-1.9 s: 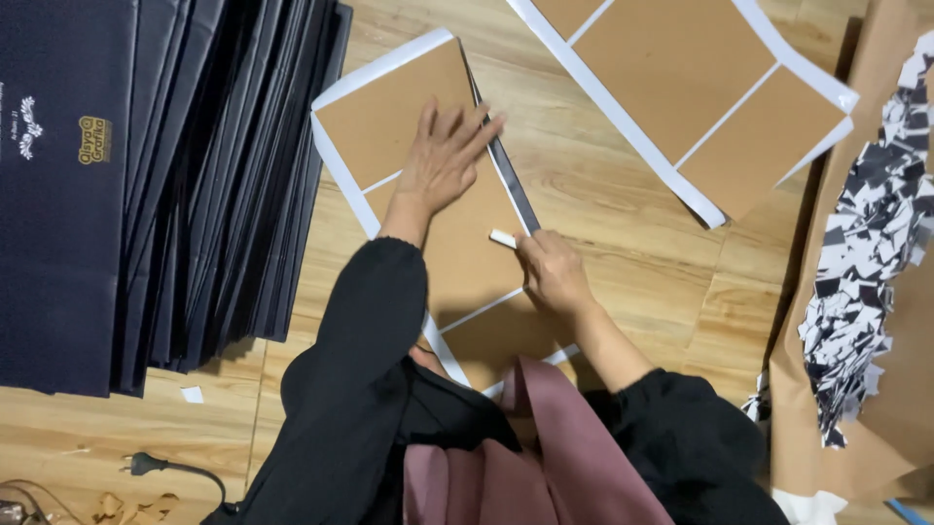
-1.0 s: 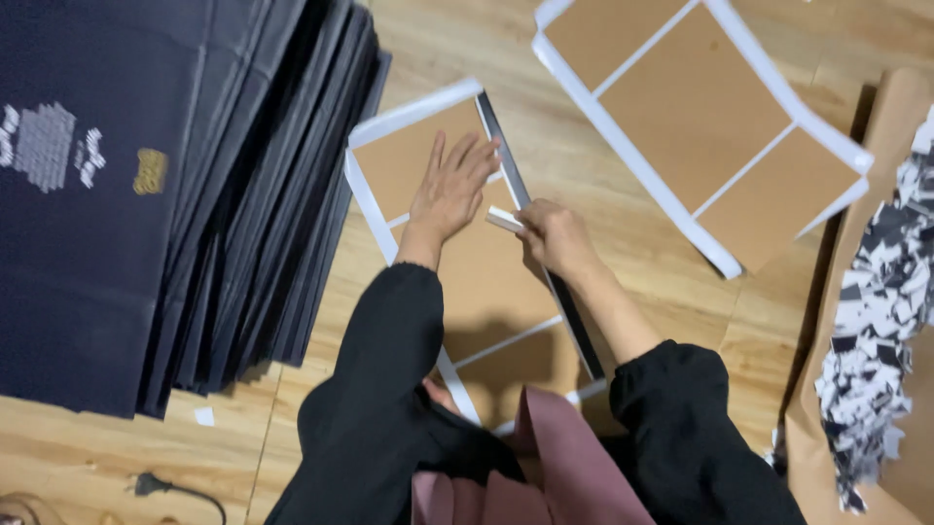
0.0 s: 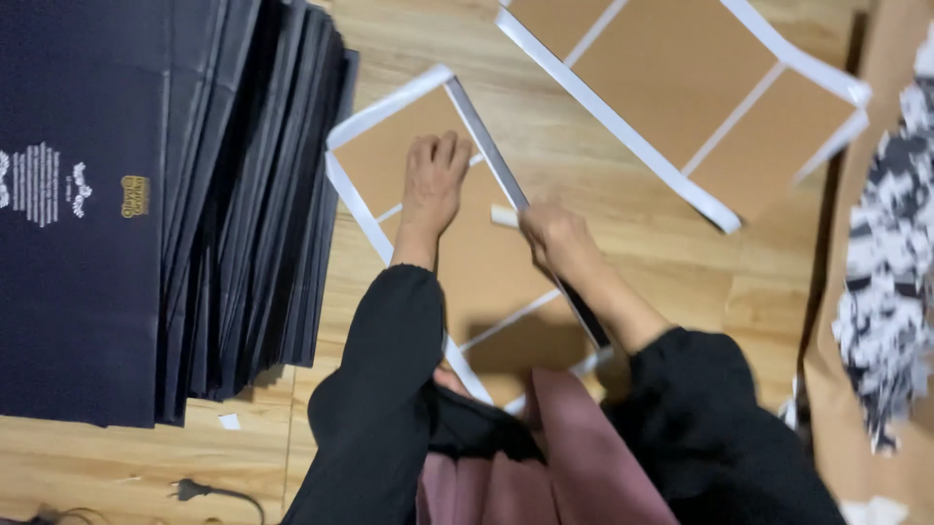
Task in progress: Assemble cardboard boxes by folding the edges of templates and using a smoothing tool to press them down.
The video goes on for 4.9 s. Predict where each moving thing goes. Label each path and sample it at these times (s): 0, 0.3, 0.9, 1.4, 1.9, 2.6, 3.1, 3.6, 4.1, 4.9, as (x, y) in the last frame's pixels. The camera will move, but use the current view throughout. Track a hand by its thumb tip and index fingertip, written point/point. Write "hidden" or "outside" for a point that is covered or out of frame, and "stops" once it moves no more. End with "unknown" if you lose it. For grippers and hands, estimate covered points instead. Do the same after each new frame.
cardboard box template with dark navy cover: (464, 241) (467, 245) (471, 246) (485, 230) (595, 164) (489, 242) (480, 239) (470, 241) (461, 233) (461, 240)
small white smoothing tool: (509, 217) (558, 282) (616, 338) (739, 326) (742, 336) (742, 336) (742, 336) (618, 282) (588, 311) (556, 233)
left hand: (458, 158)/(465, 140) (492, 197)/(506, 158) (535, 328)/(576, 296) (596, 276)/(598, 262) unknown
right hand: (531, 222)/(526, 223) (584, 300)/(579, 306) (635, 364)/(638, 363) (728, 354)/(783, 342) (766, 344)/(699, 305) (599, 330)/(617, 309) (619, 345)/(622, 323) (628, 299)/(625, 287) (597, 330)/(592, 324) (560, 250)/(562, 244)

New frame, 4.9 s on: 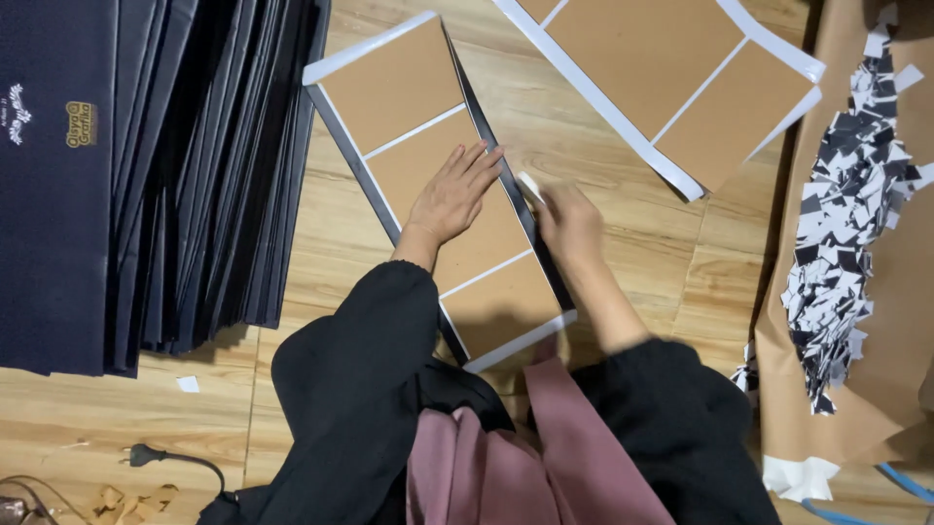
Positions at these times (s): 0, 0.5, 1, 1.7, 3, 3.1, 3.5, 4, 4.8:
cardboard box template with dark navy cover: (438, 197) (435, 199) (440, 219) (435, 210) (436, 222) (437, 209) (442, 216) (438, 217) (444, 211)
small white smoothing tool: (533, 191) (520, 228) (541, 243) (475, 174) (421, 71) (423, 76) (412, 57) (444, 109) (557, 333)
left hand: (485, 194)/(504, 167) (482, 185)/(495, 168) (475, 200)/(501, 165) (440, 152)/(461, 124) (434, 138)/(443, 100) (436, 140)/(442, 105) (432, 137)/(431, 117) (431, 136)/(434, 83) (514, 236)/(518, 198)
right hand: (536, 208)/(538, 202) (533, 240)/(527, 238) (547, 259)/(546, 243) (490, 186)/(479, 167) (445, 86)/(438, 74) (449, 98)/(441, 84) (438, 77)/(429, 66) (460, 125)/(450, 115) (573, 326)/(579, 332)

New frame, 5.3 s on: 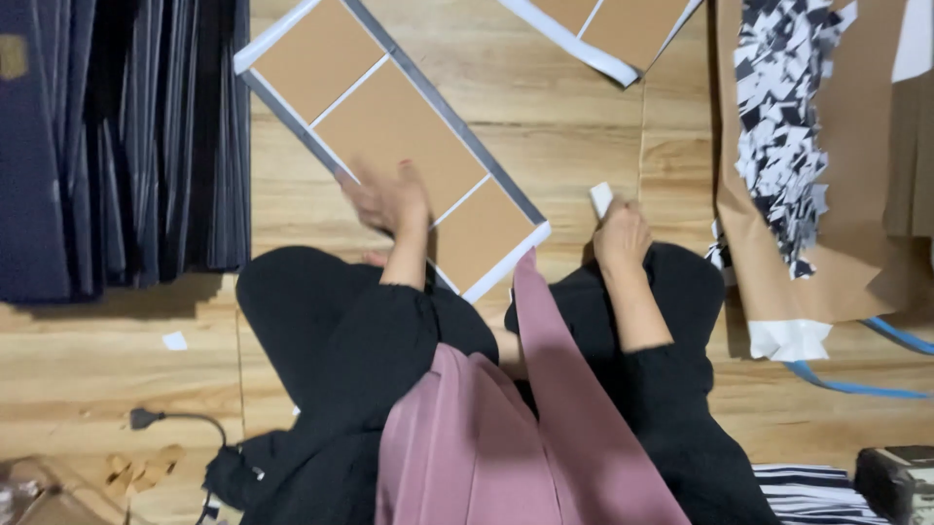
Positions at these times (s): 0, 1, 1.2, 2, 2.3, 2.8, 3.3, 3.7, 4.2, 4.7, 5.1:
cardboard box template with dark navy cover: (394, 143) (519, 133) (546, 137) (410, 177) (407, 171) (404, 176) stops
small white smoothing tool: (603, 201) (613, 226) (613, 226) (613, 226) (602, 205) (555, 91) (583, 182) (571, 171) (557, 209) (556, 89) (550, 157)
left hand: (411, 165)/(367, 163) (472, 144)/(445, 121) (505, 121)/(520, 73) (553, 177)/(583, 161) (530, 196)/(566, 161) (539, 197)/(556, 160) (539, 196)/(552, 162) (542, 193)/(549, 159) (540, 195)/(557, 146) (536, 199)/(552, 152) (540, 197)/(537, 145)
right hand: (604, 219)/(609, 203) (572, 254)/(575, 246) (673, 211)/(629, 207) (554, 194)/(565, 182) (592, 226)/(610, 210) (560, 110)/(559, 101) (580, 193)/(586, 186) (572, 184)/(576, 176) (563, 228)/(568, 225) (561, 108)/(565, 94) (560, 173)/(557, 165)

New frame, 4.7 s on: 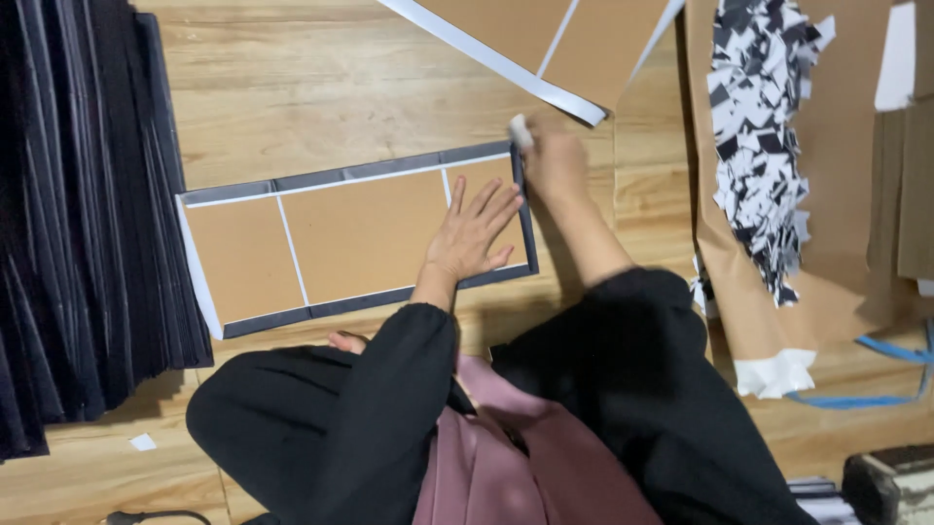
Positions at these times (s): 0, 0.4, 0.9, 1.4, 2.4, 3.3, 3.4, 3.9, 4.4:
cardboard box template with dark navy cover: (365, 236) (366, 230) (380, 218) (380, 218) (387, 210) (430, 172) (448, 71) (406, 196) (390, 227)
small white smoothing tool: (521, 134) (520, 209) (518, 313) (525, 302) (625, 249) (635, 265) stops
left hand: (510, 250)/(522, 200) (514, 245)/(506, 189) (471, 259)/(457, 218) (457, 352)/(448, 336) (230, 281)/(242, 290) (331, 284)/(320, 288) unknown
right hand: (528, 151)/(531, 135) (533, 223)/(529, 216) (524, 311)/(530, 306) (536, 308)/(535, 290) (610, 261)/(636, 247) unknown

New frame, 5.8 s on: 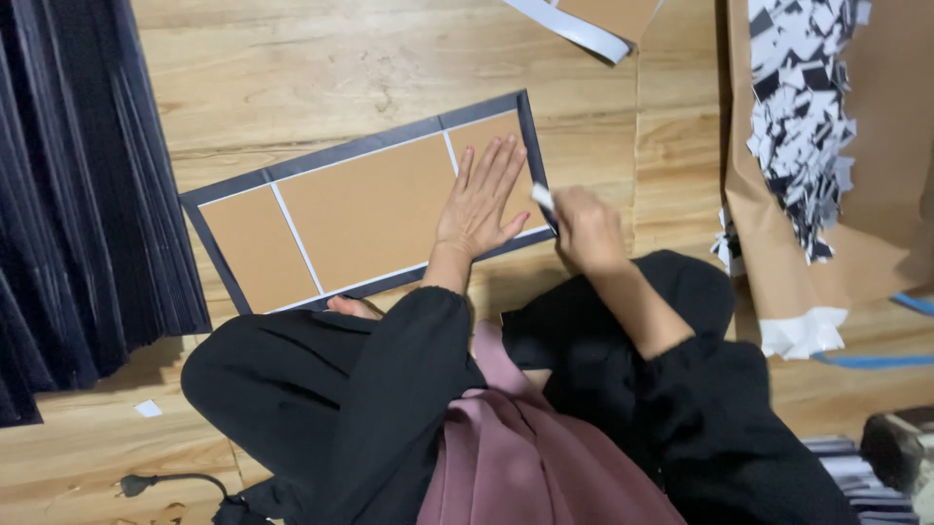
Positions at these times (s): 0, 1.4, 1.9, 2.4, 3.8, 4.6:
cardboard box template with dark navy cover: (368, 211) (366, 216) (378, 220) (397, 255) outside outside
small white smoothing tool: (544, 198) (539, 232) (572, 175) (590, 78) stops
left hand: (529, 212)/(525, 149) (500, 202)/(505, 143) (369, 203)/(340, 131) (326, 226)/(309, 169) outside outside
right hand: (556, 213)/(557, 213) (553, 241)/(547, 232) (562, 220)/(579, 184) (525, 183)/(518, 154) (79, 391)/(34, 318) (63, 271)/(82, 226)

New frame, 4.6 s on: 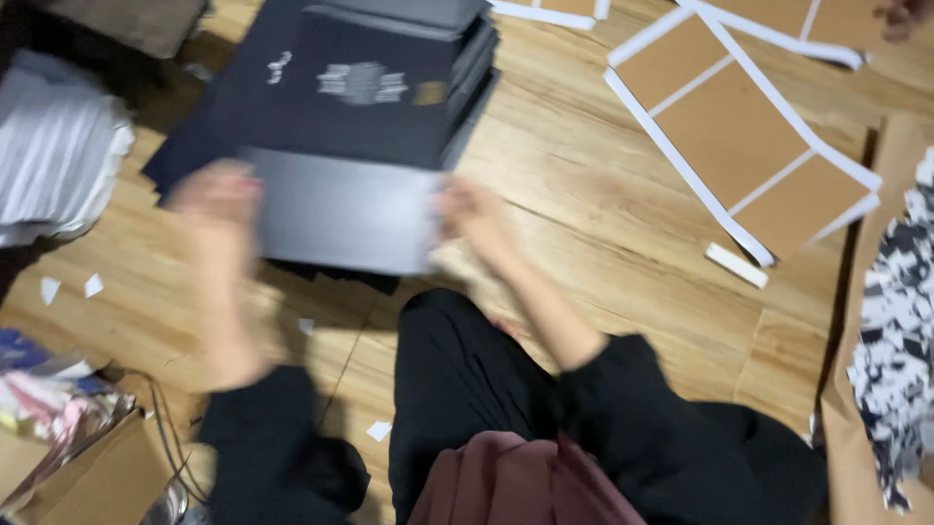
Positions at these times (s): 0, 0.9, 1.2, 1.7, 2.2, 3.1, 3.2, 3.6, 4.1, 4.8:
cardboard box template with dark navy cover: (358, 102) (313, 109) stops
small white smoothing tool: (736, 264) (736, 264) (736, 264) (736, 264) (736, 264) (736, 264) (736, 264) (729, 251) (644, 287) (631, 281)
cardboard box template with white flaps: (733, 134) (759, 106) (703, 196) (658, 219) (661, 206) (670, 185) (664, 181) (671, 172) (639, 175) (618, 173)
left hand: (233, 176)/(228, 161) (431, 172)/(388, 132) (592, 244)/(580, 245) (572, 283)/(566, 241) (558, 302)/(524, 296) (622, 266)/(672, 245) (603, 276)/(662, 245) (625, 279)/(655, 235) (615, 253)/(641, 231) (618, 230)/(636, 211)
right hand: (427, 196)/(433, 181) (783, 200)/(806, 191) (653, 300)/(674, 302) (641, 329)/(660, 321) (662, 301)/(669, 304) (652, 326)/(664, 292) (650, 326)/(654, 295) (727, 262)/(743, 243) (654, 300)/(648, 292) (649, 294)/(644, 280)

